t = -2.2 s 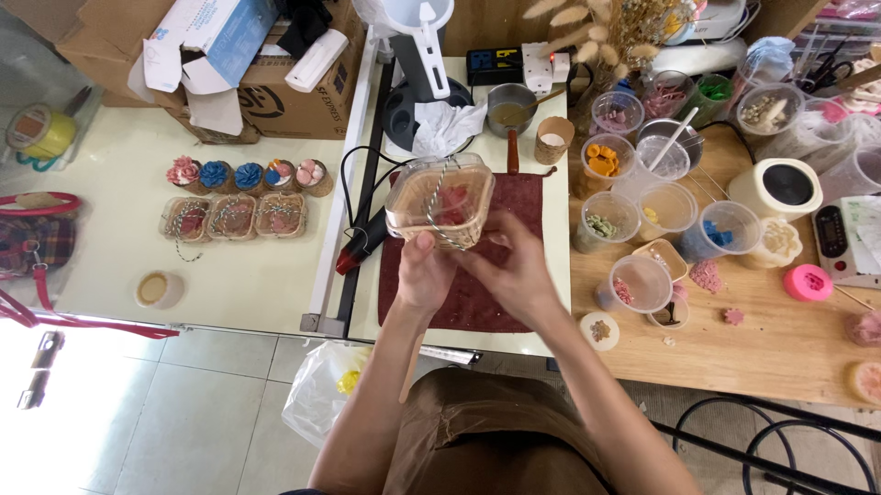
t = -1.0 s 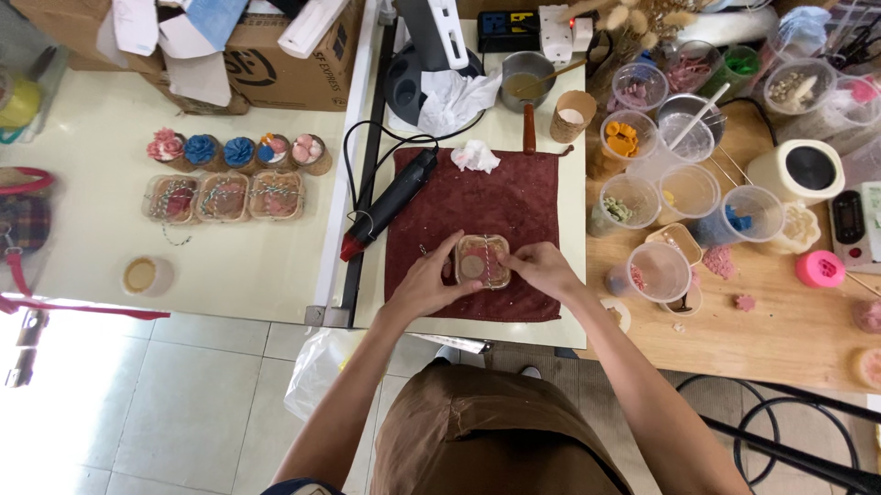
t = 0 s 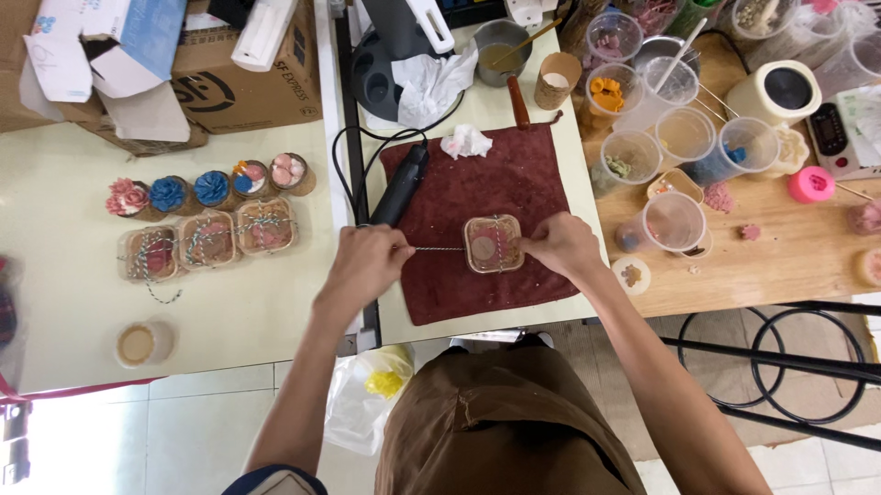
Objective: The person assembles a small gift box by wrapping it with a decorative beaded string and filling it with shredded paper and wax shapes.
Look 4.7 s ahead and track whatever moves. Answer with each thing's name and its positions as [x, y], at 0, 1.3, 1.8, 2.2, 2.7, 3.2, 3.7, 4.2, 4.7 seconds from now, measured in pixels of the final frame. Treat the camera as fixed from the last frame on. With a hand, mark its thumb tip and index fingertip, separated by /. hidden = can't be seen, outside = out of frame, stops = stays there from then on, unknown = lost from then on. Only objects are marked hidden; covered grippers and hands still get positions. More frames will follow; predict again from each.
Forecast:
black and white decorative string: [475, 247] [497, 231] [492, 223] [501, 236] [500, 223] [488, 241] [493, 235] [494, 249] [497, 245]
left hand: [409, 249]/[403, 251] [514, 225]/[517, 217] [498, 215]/[506, 211] [491, 222]/[489, 225] [502, 238]/[501, 233] [463, 254]/[458, 262] [471, 236]/[463, 237] [470, 258]/[467, 262] [472, 264]/[474, 245]
right hand: [516, 245]/[536, 252] [527, 213]/[509, 205] [521, 209]/[519, 206] [528, 249]/[522, 245] [494, 207]/[495, 227] [520, 213]/[521, 215] [516, 210]/[517, 218] [505, 243]/[522, 241] [509, 243]/[521, 236]

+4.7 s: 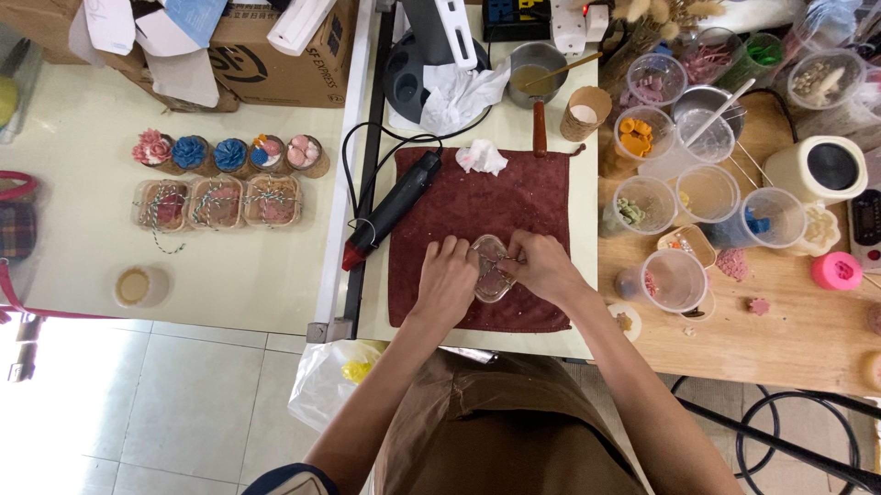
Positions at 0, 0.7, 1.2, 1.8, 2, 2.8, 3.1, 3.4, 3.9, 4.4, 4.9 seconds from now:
left hand: [462, 280]/[467, 263] [476, 297]/[483, 291] [494, 277]/[494, 276] [491, 271]/[494, 272] [490, 267]/[494, 266] [494, 276]/[495, 273] [495, 274]/[489, 278] [493, 275]/[489, 279] [488, 285]/[488, 281] [483, 281]/[483, 279] [475, 290]/[471, 288]
right hand: [502, 268]/[515, 263] [502, 275]/[510, 271] [524, 264]/[525, 260] [517, 271]/[512, 271] [509, 274]/[506, 269] [505, 280]/[502, 269] [506, 280]/[505, 277] [496, 286]/[500, 278] [502, 279]/[500, 272] [495, 263]/[493, 271] [513, 266]/[515, 267]

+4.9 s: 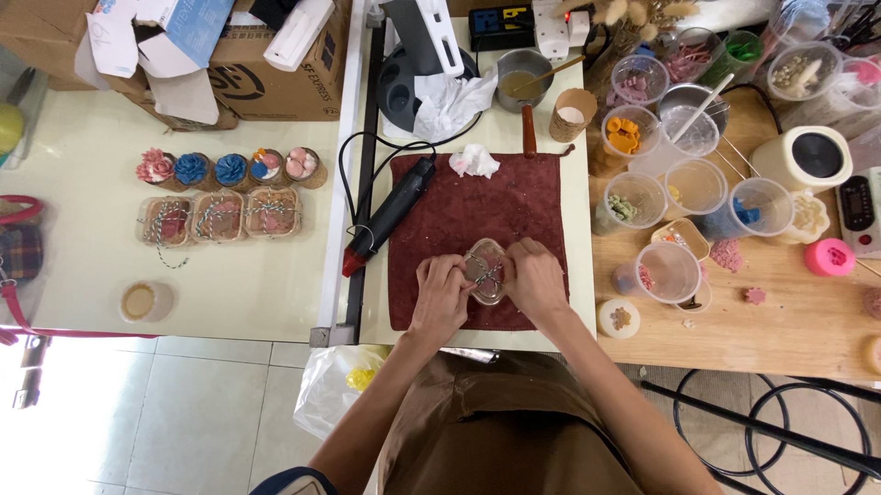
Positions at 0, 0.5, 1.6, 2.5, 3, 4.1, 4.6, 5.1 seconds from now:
small basket gift box with clear lid: [486, 271] [487, 269] [484, 270] [448, 267] [252, 286] [264, 268] stops
black and white decorative string: [487, 272] [491, 265] [486, 269] [448, 265] [252, 286] [265, 268] stops
pink-topped cupcake candle in brown paper cup: [304, 166] [304, 166] [304, 166] [304, 166] [304, 166] [312, 150] [307, 135] [303, 133]
left hand: [472, 286]/[467, 285] [477, 277]/[478, 268] [476, 283]/[473, 276] [474, 306]/[408, 251] [282, 298]/[207, 283] [292, 296]/[232, 251] stops
right hand: [508, 261]/[510, 262] [487, 291]/[498, 285] [498, 259]/[499, 252] [506, 244]/[493, 238] [428, 244]/[421, 244] [316, 166]/[309, 141] [307, 151]/[312, 123] [303, 146]/[314, 120]

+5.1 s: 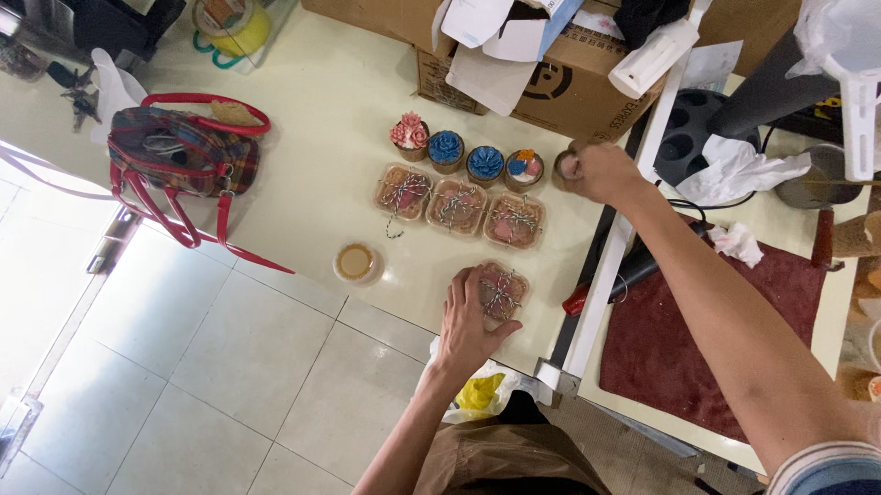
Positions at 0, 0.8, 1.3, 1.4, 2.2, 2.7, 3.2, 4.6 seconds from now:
small basket gift box with clear lid: [500, 290] [506, 295] [555, 275] [563, 276] [557, 285] stops
black and white decorative string: [500, 290] [506, 293] [557, 274] [565, 274] [558, 283] stops
pink-topped cupcake candle in brown paper cup: [569, 168] [564, 176] [566, 176] [566, 176] [563, 177] [631, 168] [784, 208] [809, 266]
small crumpled white tissue: [736, 243] [736, 243] [736, 243] [736, 243] [736, 243] [733, 261] [719, 238] [783, 312]
left hand: [518, 327]/[477, 264] [526, 334]/[486, 266] [573, 313]/[529, 255] [580, 316]/[535, 257] [549, 205]/[581, 155] [615, 188]/[629, 145] [766, 235]/[770, 169] [819, 290]/[806, 227]
right hand: [563, 180]/[581, 159] [556, 193]/[576, 170] [585, 220]/[589, 187] [572, 275]/[574, 230] [724, 288]/[724, 274] [738, 262]/[744, 252] [744, 234]/[743, 209] [808, 314]/[796, 288]

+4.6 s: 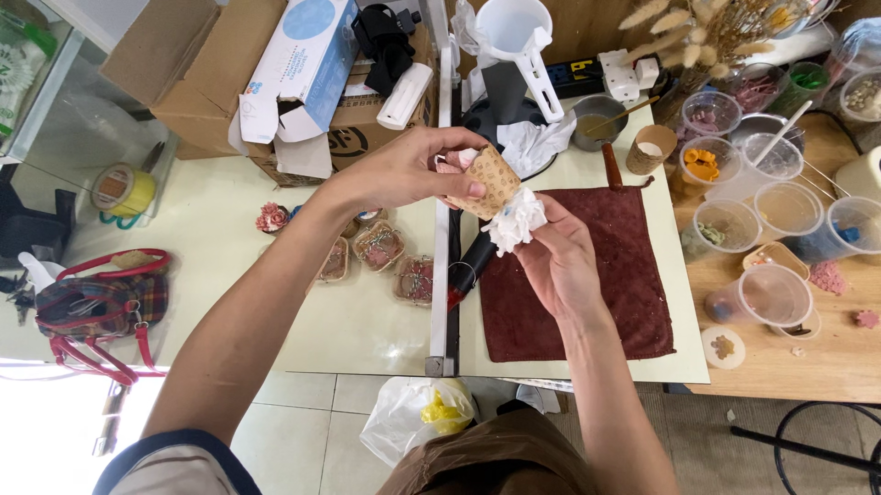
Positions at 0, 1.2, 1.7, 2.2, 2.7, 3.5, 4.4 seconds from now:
small basket gift box with clear lid: [416, 279] [416, 279] [416, 279] [416, 279] [416, 279] [428, 273] [428, 252]
pink-topped cupcake candle in brown paper cup: [480, 180] [446, 180] [422, 175] [424, 201] [411, 202] stops
small crumpled white tissue: [515, 220] [552, 246] [555, 203] [563, 189] [556, 185] stops
small basket gift box with clear lid and string bow: [379, 246] [379, 246] [379, 246] [379, 246] [373, 249] [365, 253] [389, 261]
left hand: [483, 193]/[490, 153] [461, 199]/[458, 156] [428, 200]/[431, 163] [421, 220]/[433, 196] [411, 231]/[402, 200] [416, 302]/[431, 253] [556, 330]/[548, 308]
right hand: [531, 213]/[515, 198] [560, 246]/[557, 226] [567, 204]/[564, 197] [579, 193]/[589, 181] [545, 203]/[549, 193] [472, 269]/[470, 258] [705, 389]/[705, 392]

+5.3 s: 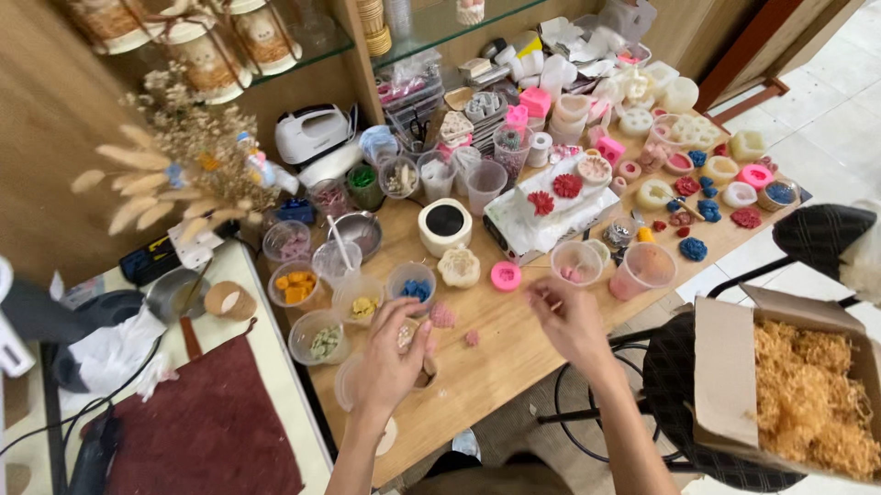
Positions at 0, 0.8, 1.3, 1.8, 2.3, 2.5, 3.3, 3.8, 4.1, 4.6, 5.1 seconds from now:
empty square beige basket: hidden [474, 96] [468, 98] [491, 96] [420, 312] [268, 431] [243, 449] stops
clump of tan shredded paper: hidden hidden hidden hidden hidden hidden hidden [785, 377] [767, 367] [788, 364] outside
left hand: [426, 321]/[418, 308] [433, 205]/[421, 202] [435, 212]/[425, 210] [456, 224]/[447, 218] [416, 335]/[399, 312] [277, 455]/[264, 437] [401, 351]/[382, 335] [696, 369]/[693, 352] [778, 401]/[760, 326] [784, 364]/[783, 355] [718, 370]/[731, 357]
right hand: [529, 294]/[532, 289] [473, 113]/[476, 112] [467, 117]/[472, 117] [504, 104]/[500, 106] [454, 352]/[445, 341] [339, 458]/[315, 434] [541, 372]/[535, 340] [736, 410]/[757, 367] [780, 386]/[766, 376] [808, 397]/[788, 342] outside

